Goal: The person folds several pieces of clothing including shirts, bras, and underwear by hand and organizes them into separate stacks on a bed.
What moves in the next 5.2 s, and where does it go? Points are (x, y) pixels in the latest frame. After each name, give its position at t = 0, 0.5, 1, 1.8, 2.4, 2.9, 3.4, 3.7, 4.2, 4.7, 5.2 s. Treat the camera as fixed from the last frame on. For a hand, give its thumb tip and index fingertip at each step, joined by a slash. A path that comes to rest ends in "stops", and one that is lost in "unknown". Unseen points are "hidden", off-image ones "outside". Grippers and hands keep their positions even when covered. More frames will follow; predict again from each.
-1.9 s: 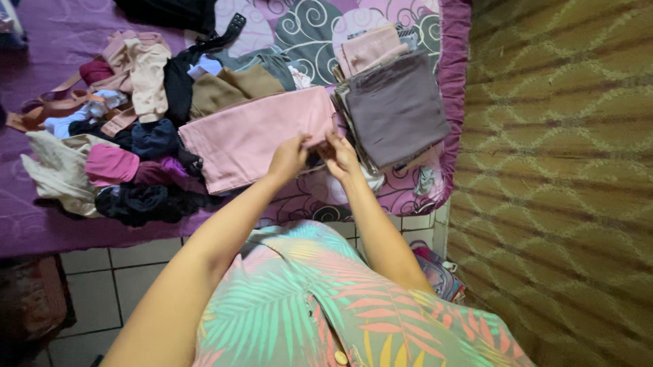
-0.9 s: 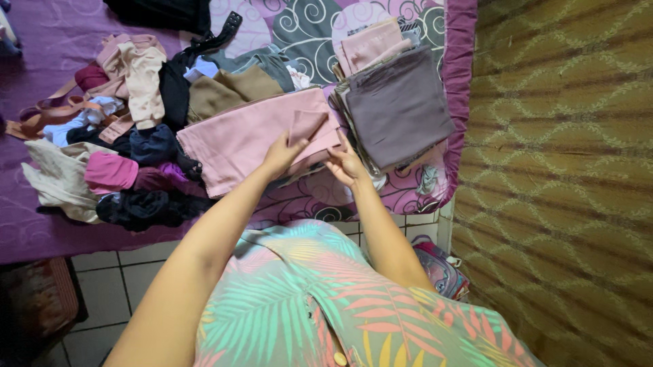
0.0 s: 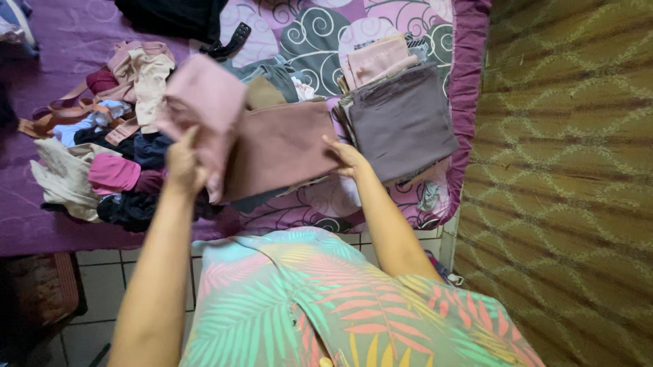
pink folded cloth: (202, 112) outside outside (176, 39) (406, 79) (389, 111) (359, 65) stops
mauve-brown folded cloth: (281, 148) (249, 112) outside outside hidden hidden hidden hidden hidden hidden hidden
khaki folded cloth: (263, 95) (263, 95) (263, 95) (263, 95) (263, 95) (263, 95) (234, 131) (230, 118) (307, 123) (402, 97) (389, 126)
left hand: (195, 127)/(203, 124) outside outside (232, 168)/(256, 130) (274, 182)/(275, 160) (252, 196)/(253, 175) (238, 187)/(241, 172) (239, 160)/(236, 154) (282, 193)/(277, 164) (250, 198)/(249, 178) (236, 210)/(230, 208)
right hand: (331, 136)/(322, 140) (266, 66)/(257, 57) outside (310, 98)/(259, 83) (451, 102)/(458, 100) (423, 160)/(424, 156) (289, 151)/(303, 153) (290, 124)/(281, 126) (339, 107)/(329, 90) (462, 120)/(451, 103) (344, 153)/(349, 143)

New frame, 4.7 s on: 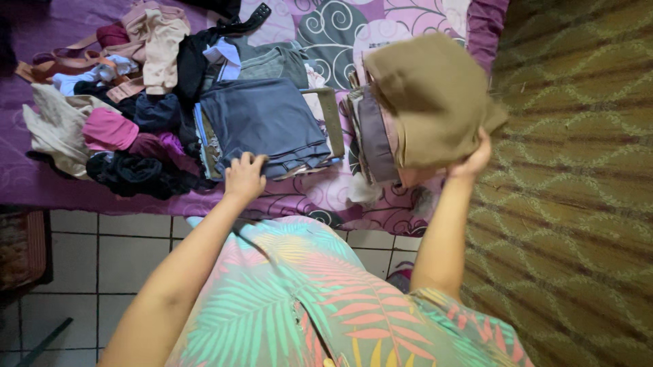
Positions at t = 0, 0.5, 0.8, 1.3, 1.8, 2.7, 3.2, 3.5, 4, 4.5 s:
khaki folded cloth: (431, 100) (423, 124) stops
blue-grey folded garment: (261, 124) (261, 124) (259, 130) (233, 123) (189, 167) (262, 158) (283, 139) (278, 167) (319, 150) (310, 164)
left hand: (263, 179)/(265, 160) (245, 191)/(239, 188) (250, 186)/(244, 185) (248, 146)/(245, 140) (226, 141)/(233, 136) (240, 140)/(274, 151) (254, 164)/(267, 140) (251, 181)/(266, 161) (267, 141)/(276, 140) (276, 163)/(318, 177)
right hand: (482, 131)/(472, 114) (360, 149)/(366, 140) (311, 144)/(323, 139) (265, 157)/(260, 147) (215, 244)/(193, 237) (312, 149)/(286, 144) (386, 152)/(342, 148) (329, 165)/(315, 164) (334, 157)/(325, 147) (334, 168)/(318, 172)

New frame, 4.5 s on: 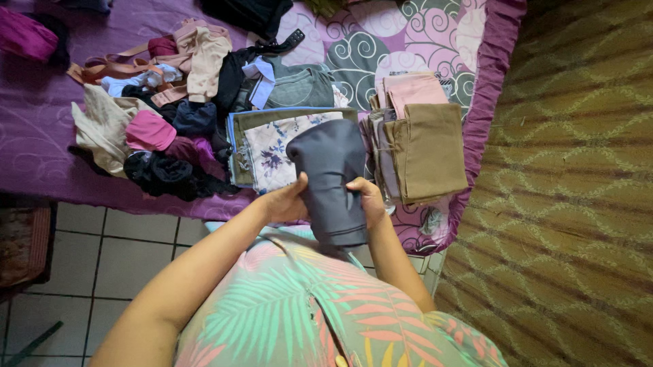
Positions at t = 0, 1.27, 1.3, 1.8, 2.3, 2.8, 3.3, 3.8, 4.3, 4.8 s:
blue-grey folded garment: (332, 178) (123, 180) (111, 181) (41, 144) (53, 164) stops
floral-topped stack of scarves: (281, 148) (281, 148) (281, 148) (281, 148) (281, 148) (281, 148) (307, 158) (319, 154) (316, 148) (333, 148)
left hand: (301, 175)/(337, 191) (89, 206)/(100, 185) (75, 206)/(88, 188) (29, 174)/(18, 168) (28, 165)/(13, 173) (106, 180)/(62, 163) (214, 185)/(201, 163) (342, 196)/(341, 158) (311, 155)/(308, 153) (347, 172)/(338, 150)
right hand: (353, 184)/(337, 187) (121, 182)/(129, 165) (114, 181)/(122, 164) (221, 157)/(231, 150) (249, 159)/(256, 156) (304, 158)/(319, 163) (342, 175)/(349, 175) (357, 159)/(357, 157) (358, 182)/(360, 183) (342, 147)/(346, 143)

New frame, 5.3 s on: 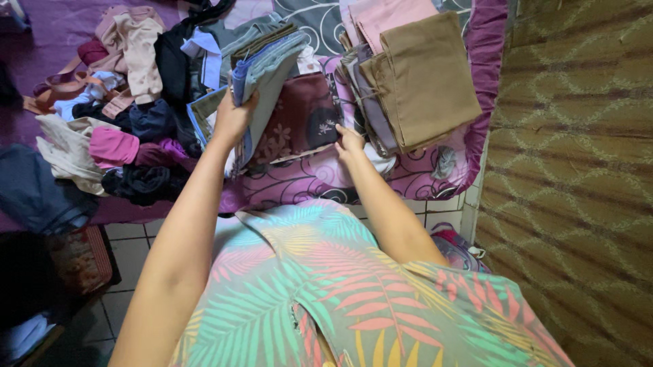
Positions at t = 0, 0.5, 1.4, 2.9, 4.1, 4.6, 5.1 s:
floral-topped stack of scarves: (253, 92) (254, 92) (259, 95) (408, 51) stops
grey printed T-shirt: (245, 39) (245, 39) (245, 39) (245, 39) (265, 89) (255, 48) outside
left hand: (257, 93)/(250, 87) (258, 98)/(251, 88) (276, 106)/(253, 80) (301, 151)/(291, 121) (244, 160)/(247, 149) (118, 68)/(99, 65) outside
right hand: (335, 122)/(338, 124) (320, 126)/(322, 126) (283, 88)/(276, 81) (447, 116)/(468, 118) (328, 118)/(326, 118) (337, 38)/(348, 16) outside

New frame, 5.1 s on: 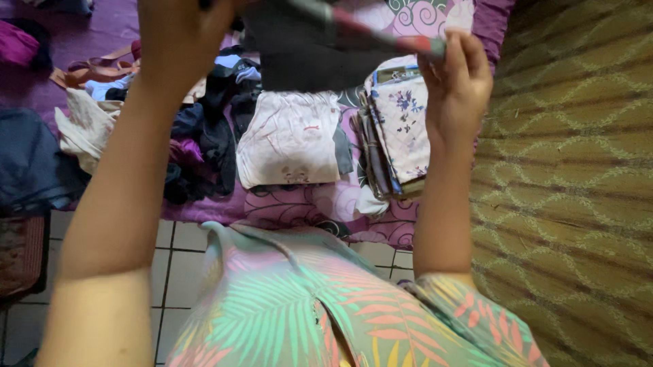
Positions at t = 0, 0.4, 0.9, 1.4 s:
grey printed T-shirt: (321, 43) (303, 125) (296, 133) (306, 118)
left hand: (229, 17)/(226, 19) (258, 207)/(263, 203) (255, 128)/(242, 112) (250, 114)/(244, 112)
right hand: (448, 48)/(446, 46) (349, 200)/(346, 196) (343, 143)/(346, 133) (344, 123)/(348, 117)

